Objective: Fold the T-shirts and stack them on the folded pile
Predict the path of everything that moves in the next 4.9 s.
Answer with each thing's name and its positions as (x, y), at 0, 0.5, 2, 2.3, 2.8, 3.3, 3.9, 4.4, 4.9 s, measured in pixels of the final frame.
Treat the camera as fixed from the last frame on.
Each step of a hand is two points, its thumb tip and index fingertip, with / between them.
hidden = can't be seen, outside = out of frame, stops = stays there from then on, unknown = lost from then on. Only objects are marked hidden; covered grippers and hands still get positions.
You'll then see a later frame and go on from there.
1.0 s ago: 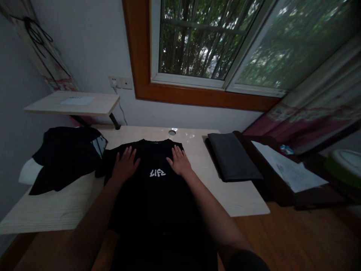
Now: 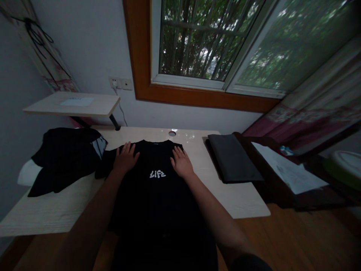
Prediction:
black T-shirt with white LIFE print: (156, 189) (157, 189) (168, 188) (167, 187) (166, 183) (165, 184) (159, 186) stops
left hand: (138, 153)/(134, 145) (137, 153)/(135, 145) (151, 157)/(150, 151) (150, 155)/(148, 148) (150, 151)/(149, 143) (148, 152)/(147, 144) (119, 160)/(116, 151) (116, 164)/(107, 152) (118, 157)/(110, 146)
right hand: (172, 158)/(172, 150) (182, 176)/(180, 166) (196, 162)/(195, 155) (191, 150)/(193, 143) (192, 145)/(192, 140) (177, 156)/(181, 148) (178, 159)/(182, 150) stops

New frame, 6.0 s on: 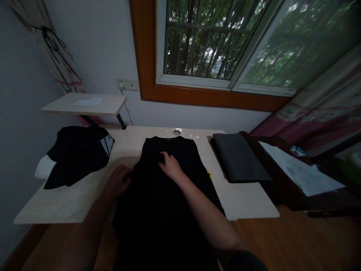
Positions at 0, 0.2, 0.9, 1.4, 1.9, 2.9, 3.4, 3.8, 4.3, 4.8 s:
left hand: (127, 178)/(134, 172) (126, 178)/(134, 173) (130, 177)/(137, 173) (128, 175)/(134, 172) (126, 175)/(131, 174) (157, 149)/(154, 140) (156, 143)/(155, 137) stops
right hand: (160, 163)/(161, 153) (162, 162)/(162, 153) (152, 147)/(151, 140) (144, 141)/(139, 137) (143, 180)/(139, 175) (181, 151)/(184, 144) (182, 144)/(184, 138) (183, 143)/(185, 138) stops

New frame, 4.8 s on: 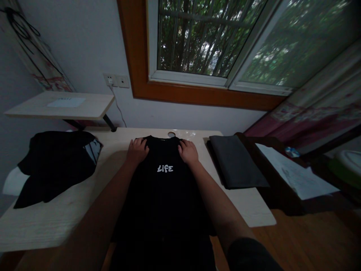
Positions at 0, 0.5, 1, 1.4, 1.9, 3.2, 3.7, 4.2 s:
black T-shirt with white LIFE print: (164, 186) (163, 184) (162, 179) (162, 176) (162, 177) (161, 182) (160, 182) (160, 179)
left hand: (147, 147)/(147, 140) (147, 144)/(146, 137) (146, 140)/(145, 133) (146, 139)/(145, 132) (150, 142)/(150, 135) (124, 188)/(128, 177) (126, 163)/(123, 160) (126, 159)/(125, 158)
right hand: (179, 146)/(180, 141) (178, 143)/(180, 138) (176, 138)/(178, 133) (176, 137)/(178, 132) (174, 144)/(176, 136) (197, 181)/(195, 168) (192, 161)/(195, 158) (191, 157)/(193, 157)

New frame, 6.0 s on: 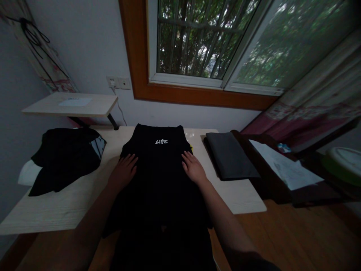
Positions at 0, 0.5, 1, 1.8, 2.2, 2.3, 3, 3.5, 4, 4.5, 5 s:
black T-shirt with white LIFE print: (159, 171) (159, 171) (160, 171) (159, 170) (158, 166) (157, 164) (157, 163) (157, 166) stops
left hand: (135, 167)/(138, 159) (129, 172)/(132, 164) (128, 174)/(131, 165) (126, 158)/(127, 150) (127, 151)/(127, 144) (127, 148)/(127, 141) (125, 167)/(129, 159) (140, 182)/(144, 172) (123, 183)/(127, 172) (108, 191)/(114, 183) (109, 192)/(114, 189)
right hand: (183, 163)/(182, 155) (193, 167)/(190, 159) (195, 168)/(192, 161) (189, 155)/(189, 149) (187, 148)/(187, 143) (186, 146)/(186, 140) (192, 160)/(191, 153) (171, 174)/(169, 163) (194, 174)/(192, 165) (198, 176)/(194, 168) (202, 180)/(198, 173)

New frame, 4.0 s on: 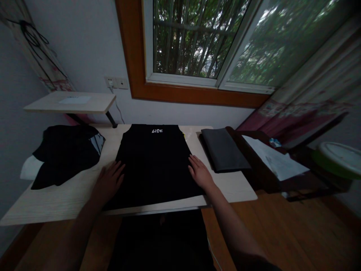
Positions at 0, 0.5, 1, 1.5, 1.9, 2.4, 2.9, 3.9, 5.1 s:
black T-shirt with white LIFE print: (155, 160) (154, 160) (154, 160) (154, 159) (154, 159) (154, 160) (155, 160) (155, 165) (154, 169)
left hand: (122, 176)/(126, 166) (108, 183)/(113, 175) (109, 183)/(114, 181) (110, 185)/(113, 186) (115, 179)/(117, 182) (149, 161)/(149, 152) (127, 162)/(126, 154) (114, 171)/(108, 179) (112, 183)/(107, 188)
right hand: (189, 166)/(188, 158) (193, 168)/(189, 161) (197, 171)/(194, 165) (199, 174)/(194, 171) (196, 171)/(193, 167) (157, 159)/(159, 150) (186, 156)/(184, 151) (195, 168)/(193, 160) (193, 173)/(191, 164)

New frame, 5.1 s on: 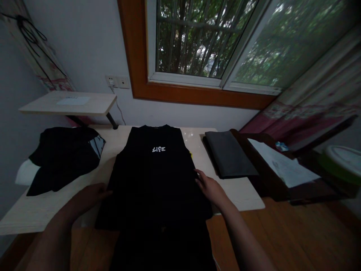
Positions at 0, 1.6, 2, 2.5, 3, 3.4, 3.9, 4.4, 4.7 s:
black T-shirt with white LIFE print: (156, 175) (158, 186) stops
left hand: (111, 190)/(106, 195) (109, 190)/(108, 191) (126, 171)/(131, 166) (147, 153)/(148, 147) stops
right hand: (197, 180)/(195, 170) (201, 183)/(200, 182) (201, 169)/(197, 164) (171, 153)/(171, 146) unknown

